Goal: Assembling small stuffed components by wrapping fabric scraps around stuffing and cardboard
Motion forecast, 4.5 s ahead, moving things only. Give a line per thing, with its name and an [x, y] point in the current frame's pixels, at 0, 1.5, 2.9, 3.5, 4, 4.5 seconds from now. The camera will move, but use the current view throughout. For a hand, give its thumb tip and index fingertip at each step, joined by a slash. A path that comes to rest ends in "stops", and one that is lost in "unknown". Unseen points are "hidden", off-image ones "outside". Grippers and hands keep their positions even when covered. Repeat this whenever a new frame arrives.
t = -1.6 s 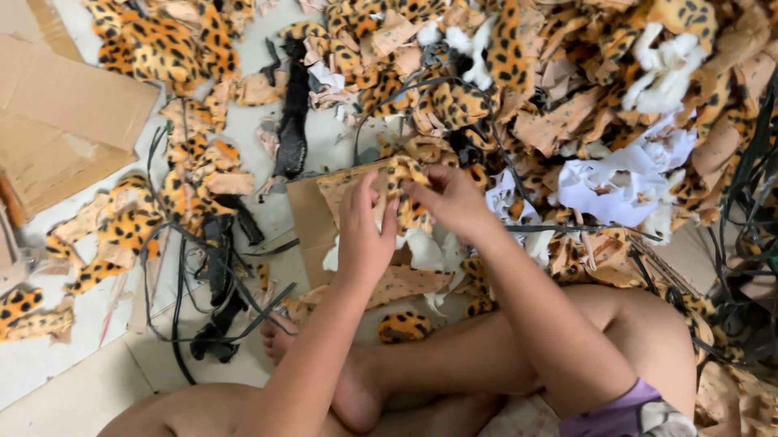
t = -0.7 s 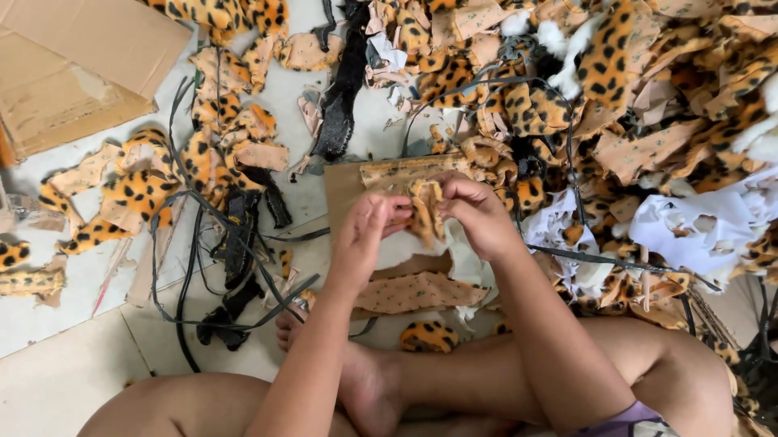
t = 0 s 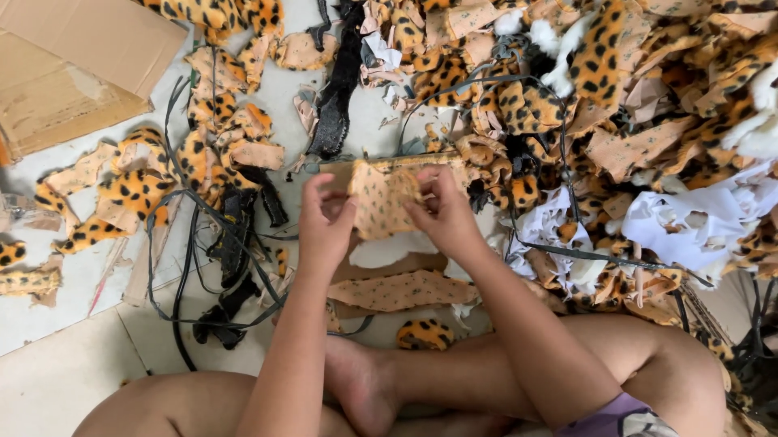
rectangular leopard-print fabric scrap: [384, 200] [369, 191] [361, 182] [362, 184] [367, 185] [362, 188]
left hand: [358, 203]/[334, 177] [358, 202]/[336, 201] [382, 206]/[374, 171] [381, 207]/[374, 172] [384, 212]/[376, 175] [504, 160]/[516, 127]
right hand: [406, 206]/[421, 178] [407, 203]/[395, 171] [382, 216]/[384, 173] [386, 213]/[389, 172] [402, 207]/[409, 165] [536, 145]/[560, 110]

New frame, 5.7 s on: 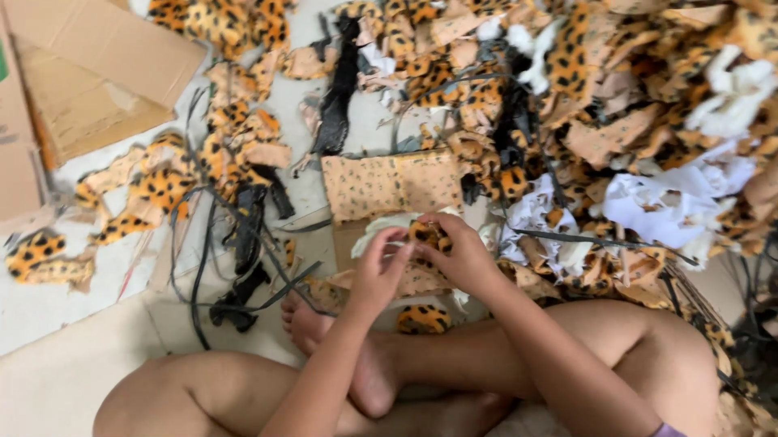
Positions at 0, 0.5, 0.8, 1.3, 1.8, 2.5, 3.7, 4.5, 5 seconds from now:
notched leopard-print fabric strip: [425, 235] [401, 224] [398, 217] [388, 206] [387, 202] [386, 190] [430, 189] [389, 214] [389, 214]
long curved leopard-print fabric scrap: [570, 58] [570, 58] [570, 58] [570, 58] [570, 58] [570, 58] [570, 58] [573, 55] [514, 184]
left hand: [413, 246]/[406, 229] [369, 234]/[375, 224] [365, 229]/[377, 226] [352, 211]/[352, 209] [348, 218]/[344, 221] [374, 222]/[366, 213] [407, 229]/[399, 191] [566, 81]/[560, 83] [461, 133]/[524, 142]
right hand: [415, 249]/[418, 217] [426, 218]/[424, 198] [430, 210]/[429, 196] [443, 206]/[440, 193] [445, 212]/[447, 210] [429, 205]/[426, 194] [418, 232]/[410, 178] [566, 122]/[574, 90] [602, 173]/[573, 174]

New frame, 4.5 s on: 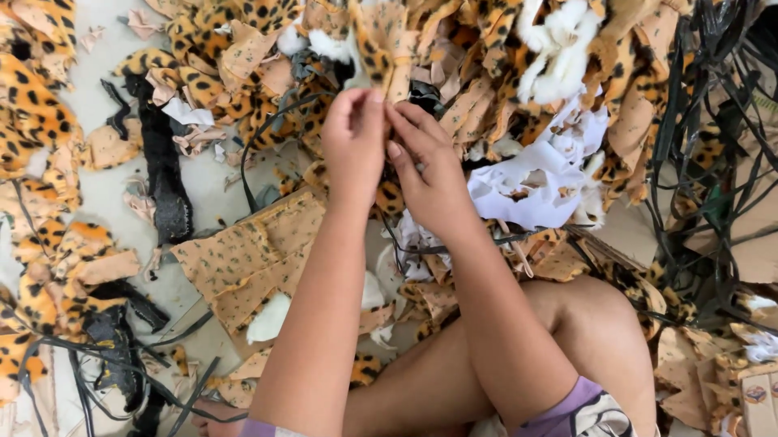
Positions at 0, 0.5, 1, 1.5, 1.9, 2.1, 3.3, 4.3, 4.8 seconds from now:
long curved leopard-print fabric scrap: [379, 55] [355, 239] [272, 279] [270, 257] [307, 283] [297, 275] [253, 327] [251, 327] [238, 319]
left hand: [378, 92]/[379, 90] [270, 205]/[355, 180] [130, 318]/[201, 325] [201, 327]/[257, 311] [288, 332]/[244, 257] [275, 310]/[273, 293] [251, 347]/[244, 340] [282, 369]/[241, 347] [302, 354]/[254, 335]
right hand: [390, 144]/[383, 105] [418, 222]/[386, 235] [324, 276]/[326, 263] [333, 225]/[321, 211] [322, 268]/[299, 263] [310, 245]/[291, 228] [301, 368]/[292, 341] [340, 330]/[334, 319] [306, 384]/[309, 351]

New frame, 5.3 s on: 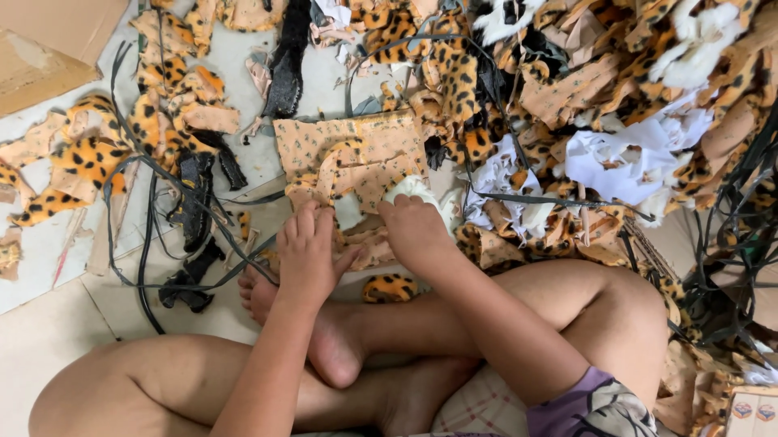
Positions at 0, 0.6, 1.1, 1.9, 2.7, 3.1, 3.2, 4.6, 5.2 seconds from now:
long curved leopard-print fabric scrap: [319, 194] [316, 198] [298, 196] stops
wide leopard-print fabric scrap: [457, 85] [457, 85] [457, 87] [404, 208] [358, 217] [356, 209] stops
left hand: [365, 246]/[330, 213] [374, 248]/[347, 190] [446, 174]/[428, 127] [396, 174]/[376, 156] [333, 191]/[315, 184] [326, 193]/[315, 187] [326, 193]/[316, 187] [367, 210]/[350, 171] [368, 215]/[353, 173]
right hand: [392, 232]/[390, 218] [366, 231]/[355, 183] [448, 109]/[473, 70] [413, 187]/[412, 201] [386, 211]/[388, 194] [384, 218]/[382, 196] [386, 216]/[382, 196] [366, 248]/[360, 194] [363, 252]/[357, 196]

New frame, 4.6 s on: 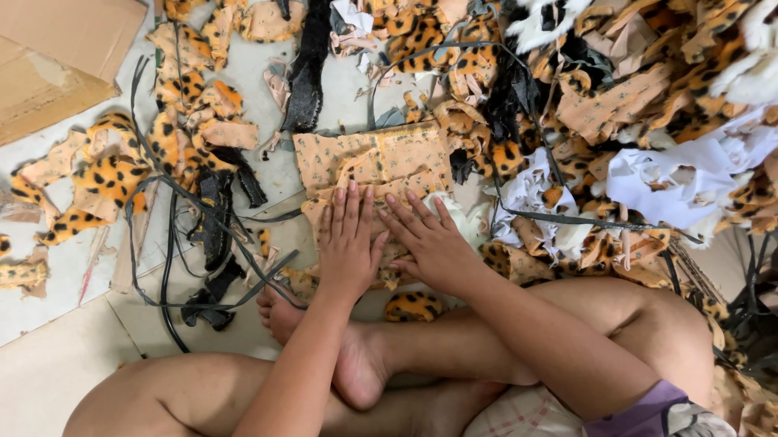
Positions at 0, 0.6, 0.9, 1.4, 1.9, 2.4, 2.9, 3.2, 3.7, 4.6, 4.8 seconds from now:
wide leopard-print fabric scrap: [377, 231] [375, 228] [383, 230] [387, 224] [393, 223] [380, 223] stops
small narrow leopard-print fabric scrap: [506, 158] [506, 158] [506, 158] [506, 158] [506, 158] [506, 158] [510, 147] [522, 140] [423, 232] [421, 225] [415, 202]
white fluffy stuffing piece: [450, 212] [450, 212] [429, 211] [431, 215] [441, 216] [454, 219] stops
left hand: [388, 230]/[371, 190] [388, 233]/[373, 191] [387, 232]/[372, 188] [411, 251]/[375, 186] [408, 241]/[381, 190] [437, 241]/[428, 193] [497, 175]/[503, 149] [524, 150]/[521, 139] [425, 236]/[419, 219] [401, 236]/[395, 221] [386, 225]/[375, 193]
right hand: [386, 268]/[380, 213] [384, 272]/[378, 216] [410, 229]/[415, 210] [441, 204]/[445, 202] [403, 231]/[407, 181] [483, 182]/[488, 139] [515, 162]/[521, 144] [516, 168]/[527, 151] [436, 252]/[430, 245] [431, 208]/[424, 205] [415, 224]/[406, 218]

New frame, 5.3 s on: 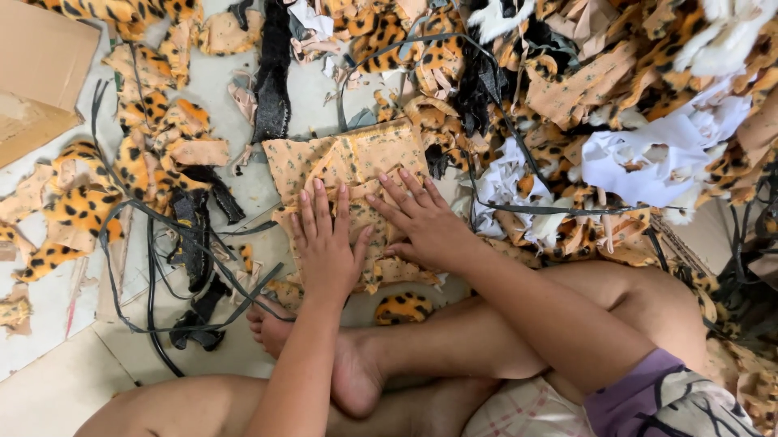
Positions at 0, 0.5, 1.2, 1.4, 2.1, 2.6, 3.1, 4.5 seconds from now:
tapered leopard-print fabric scrap: [382, 46] [382, 46] [382, 46] [382, 46] [382, 46] [382, 47] [456, 111] [360, 236]
left hand: [373, 226]/[344, 187] [371, 227]/[343, 188] [372, 229]/[345, 190] [372, 229]/[346, 189] [382, 203]/[373, 173] [366, 97]/[347, 61] [379, 132]/[389, 109] [352, 241]/[341, 221]
right hand: [383, 253]/[369, 197] [377, 254]/[364, 199] [376, 253]/[365, 200] [376, 253]/[365, 200] [396, 177]/[388, 144] [408, 60]/[395, 39] [481, 78]/[478, 85] [370, 270]/[367, 254]

